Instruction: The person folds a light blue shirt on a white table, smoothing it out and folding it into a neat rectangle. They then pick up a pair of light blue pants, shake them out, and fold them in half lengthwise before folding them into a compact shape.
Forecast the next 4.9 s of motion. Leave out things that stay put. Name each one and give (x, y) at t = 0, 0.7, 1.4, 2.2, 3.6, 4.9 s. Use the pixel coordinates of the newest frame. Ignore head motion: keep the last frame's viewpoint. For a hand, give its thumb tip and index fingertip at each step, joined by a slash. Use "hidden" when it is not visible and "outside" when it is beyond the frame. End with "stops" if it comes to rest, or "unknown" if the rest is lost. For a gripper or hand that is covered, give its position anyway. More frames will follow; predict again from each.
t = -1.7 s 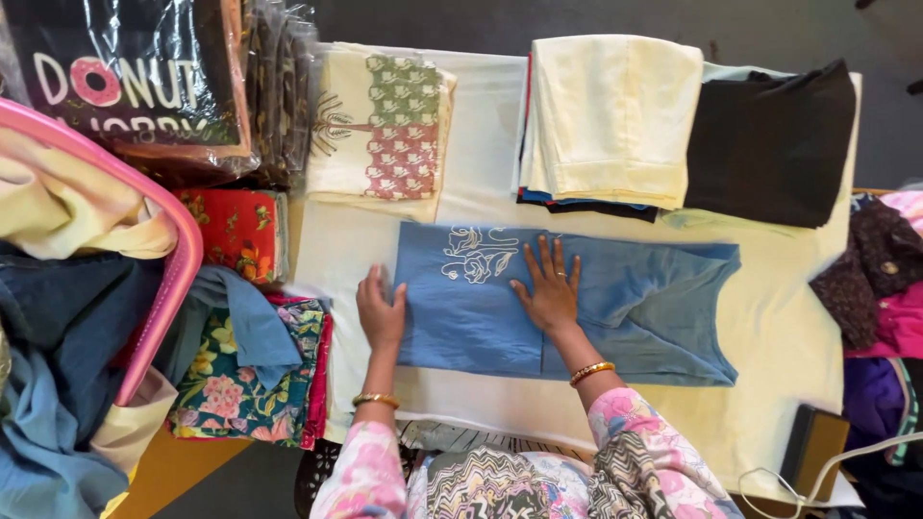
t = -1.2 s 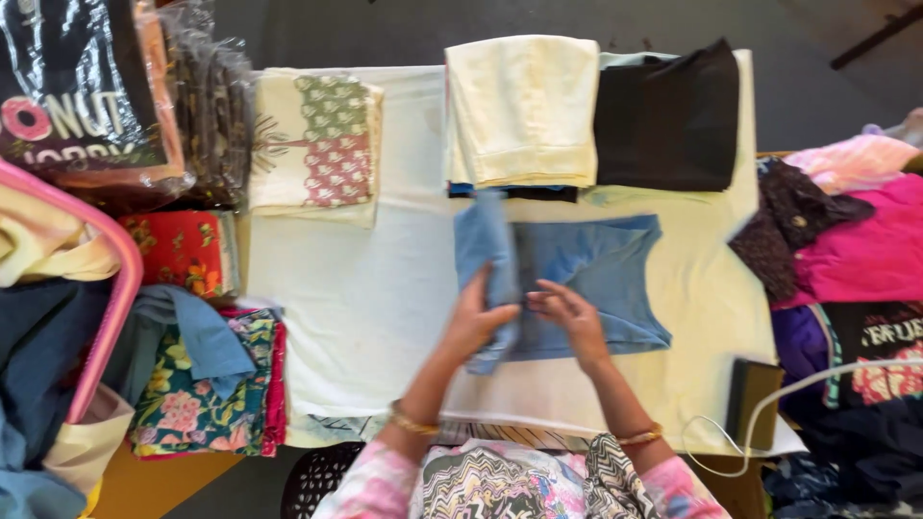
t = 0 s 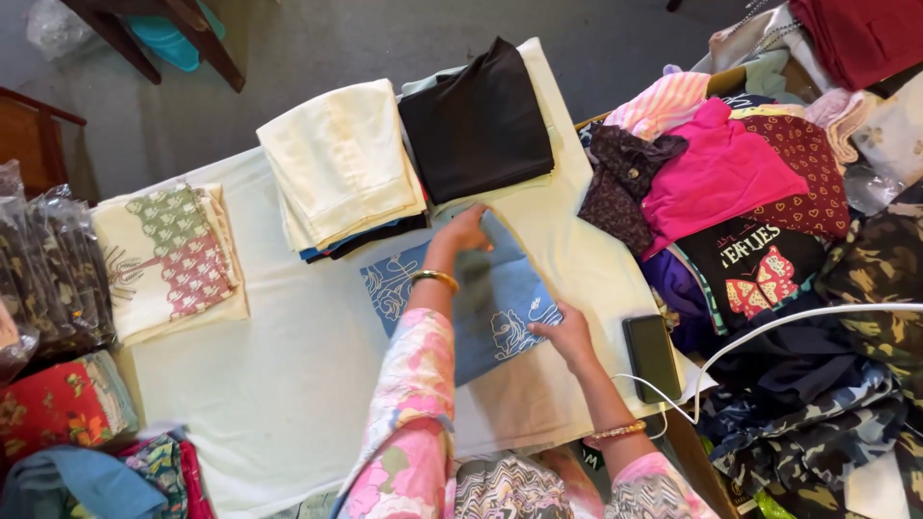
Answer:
light blue V-neck shirt: (459, 296) (324, 328) (398, 345) (402, 338) (409, 339) (410, 334)
left hand: (490, 250)/(491, 209) (247, 380)/(218, 365) (344, 379)/(340, 372) (357, 374)/(362, 383) (336, 338)/(344, 346) (341, 327)/(348, 332)
right hand: (529, 328)/(537, 312) (415, 297)/(399, 281) (462, 331)/(460, 320) (459, 335)/(461, 341) (452, 289)/(457, 294) (452, 285)/(454, 290)

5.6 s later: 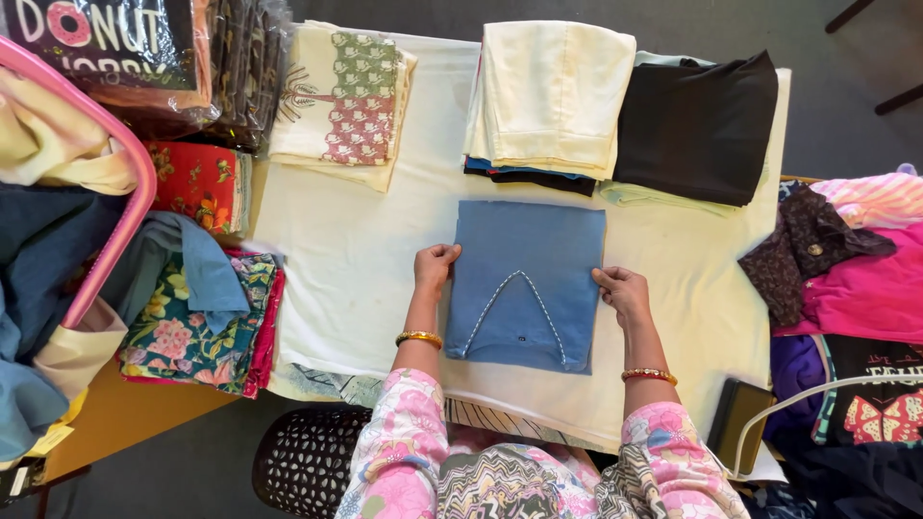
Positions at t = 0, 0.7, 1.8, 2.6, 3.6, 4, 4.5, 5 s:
left hand: (463, 248)/(463, 257) (464, 233)/(466, 249) (453, 293)/(457, 304) (461, 334)/(454, 334) (449, 332)/(445, 341) (482, 287)/(482, 271) (497, 222)/(483, 193) (499, 291)/(488, 255)
right hand: (591, 270)/(593, 275) (595, 276)/(595, 282) (583, 328)/(587, 327) (580, 360)/(585, 360) (586, 365)/(590, 372) (577, 304)/(592, 278) (569, 245)/(586, 215) (560, 290)/(576, 258)

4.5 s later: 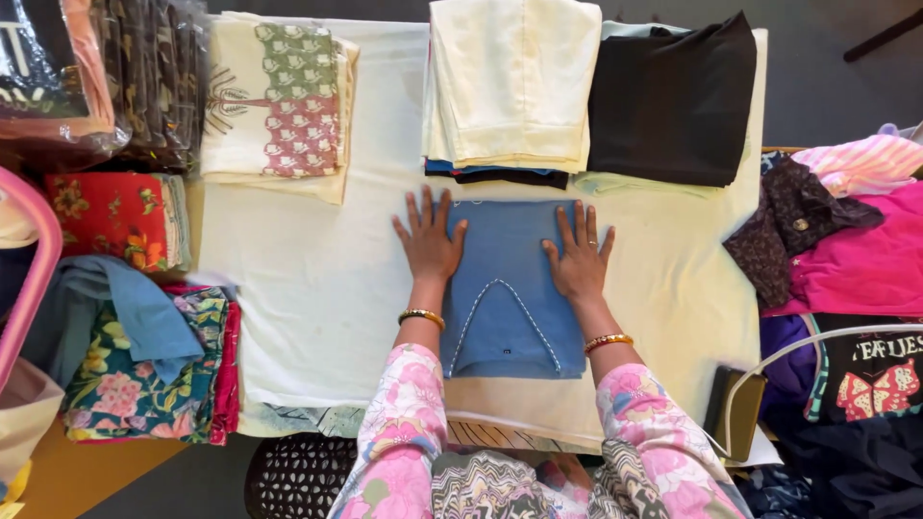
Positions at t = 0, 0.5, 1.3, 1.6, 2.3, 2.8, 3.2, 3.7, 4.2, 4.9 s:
light blue V-neck shirt: (512, 287) (512, 287) (512, 287) (512, 287) (512, 287) (512, 287) (508, 289) (440, 316) (224, 72) (221, 117)
left hand: (466, 222)/(448, 192) (474, 295)/(459, 259) (432, 385)/(446, 344) (430, 377)/(444, 345) (477, 352)/(475, 318) (422, 334)/(412, 313) (456, 317)/(450, 303) (378, 343)/(387, 297) (142, 116)/(100, 53) (221, 191)/(205, 168)
right hand: (544, 242)/(561, 208) (537, 290)/(552, 255) (560, 382)/(545, 357) (553, 383)/(544, 362) (512, 354)/(517, 319) (568, 332)/(584, 310) (556, 323)/(553, 309) (488, 344)/(482, 311) (279, 141)/(284, 109) (358, 231)/(369, 210)

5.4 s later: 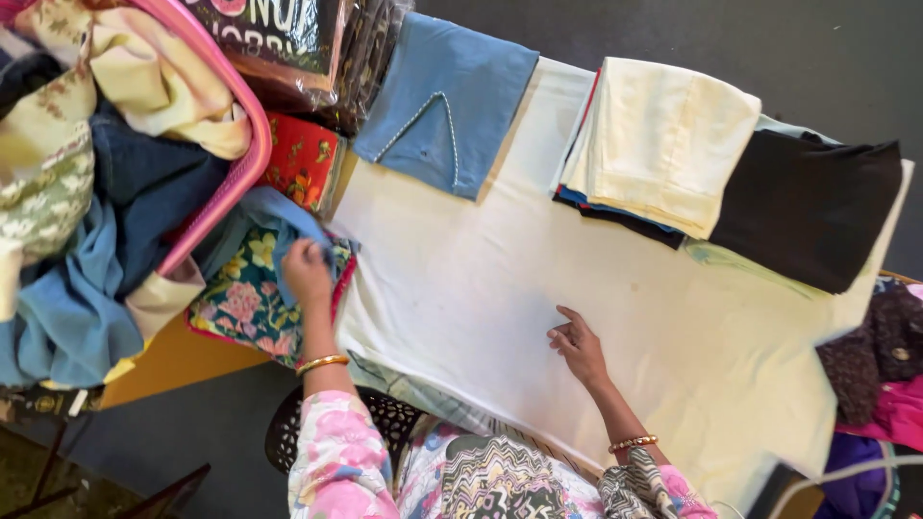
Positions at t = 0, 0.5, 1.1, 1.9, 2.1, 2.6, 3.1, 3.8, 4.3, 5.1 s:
light blue pants: (79, 310) (288, 310) (447, 312) (454, 271) (528, 310) (665, 295) (636, 290) (737, 365) (604, 289) (604, 289)
left hand: (316, 246)/(311, 242) (600, 385)/(619, 380) (352, 284)/(328, 262) (441, 302)/(434, 297) (585, 370)/(590, 336) (444, 292)/(412, 257) (615, 349)/(653, 306) (522, 242)/(522, 228) (481, 286)/(485, 240) (614, 369)/(660, 356)
right hand: (554, 333)/(558, 306) (656, 313)/(645, 314) outside (583, 382)/(606, 329) (577, 377)/(597, 336) (819, 395)/(826, 372) (725, 329)/(735, 311) outside (749, 358)/(781, 325) (805, 344)/(811, 337)

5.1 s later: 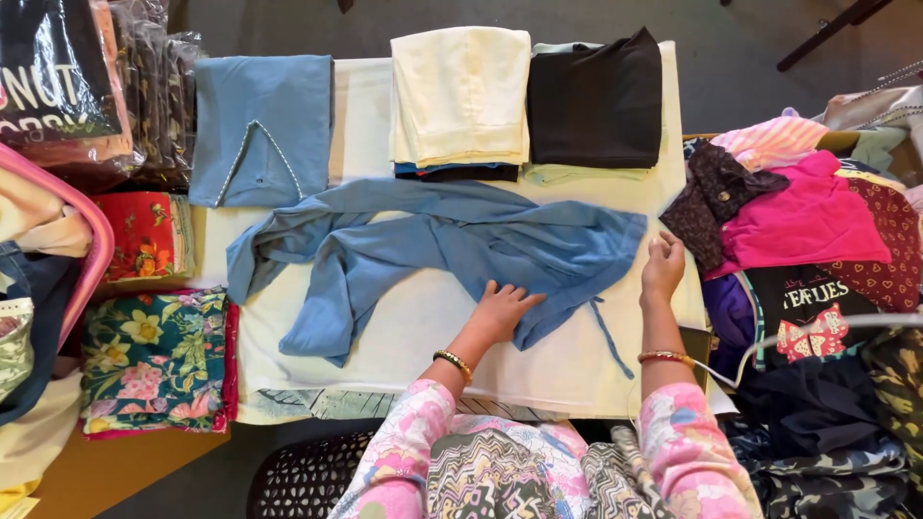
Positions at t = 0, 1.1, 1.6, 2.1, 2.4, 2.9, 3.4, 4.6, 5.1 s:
light blue pants: (469, 248) (471, 276) (490, 268) (461, 268) (459, 274) (456, 272) (451, 275) (421, 286) (408, 300)
left hand: (510, 324)/(542, 297) (537, 387)/(549, 369) (534, 340)/(536, 327) (439, 303)/(429, 277) (494, 306)/(505, 289) (472, 292)/(471, 284) (501, 282)/(508, 267) (468, 287)/(461, 268) (461, 364)/(436, 299)
right hand: (652, 239)/(656, 232) (620, 243)/(633, 229) (631, 243)/(640, 233) (596, 258)/(607, 230) (577, 300)/(557, 280) (563, 261)/(565, 251) (565, 259)/(568, 245) (497, 345)/(485, 334) (462, 300)/(437, 275)

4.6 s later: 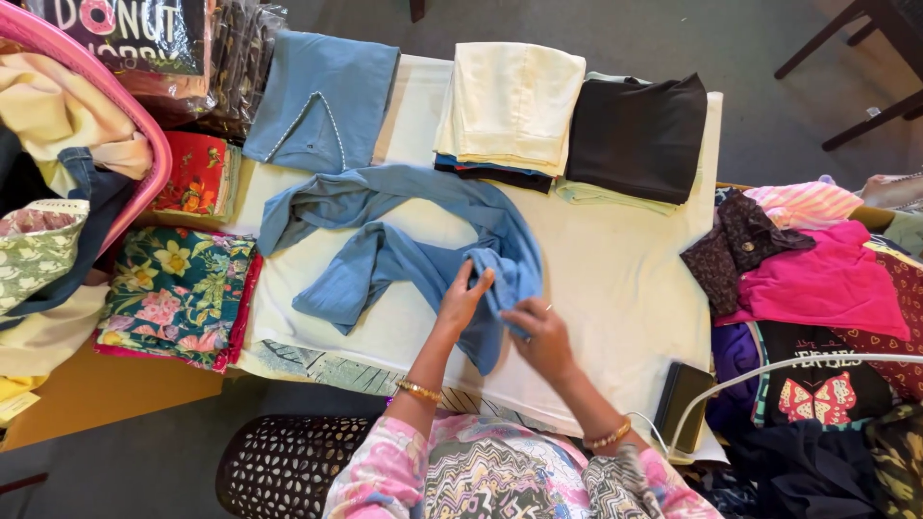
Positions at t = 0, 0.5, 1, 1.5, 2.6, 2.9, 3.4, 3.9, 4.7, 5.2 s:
light blue pants: (447, 262) (436, 268) (471, 286) (517, 230) (498, 230) (512, 245) (512, 241) (502, 221) (517, 243) (518, 249)
left hand: (492, 272)/(486, 256) (478, 334)/(468, 266) (506, 303)/(495, 215) (494, 256)/(452, 136) (305, 235)/(276, 177) (318, 269)/(314, 247) (336, 263)/(337, 248) (308, 219)/(313, 213) (339, 265)/(330, 279) (332, 258)/(333, 282)
right hand: (510, 331)/(502, 317) (484, 282)/(467, 252) (499, 286)/(500, 259) (569, 312)/(576, 292) (604, 245)/(609, 207) (576, 288)/(578, 262) (590, 228)/(577, 211) (655, 192)/(655, 187) (644, 273)/(654, 276) (619, 258)/(635, 266)

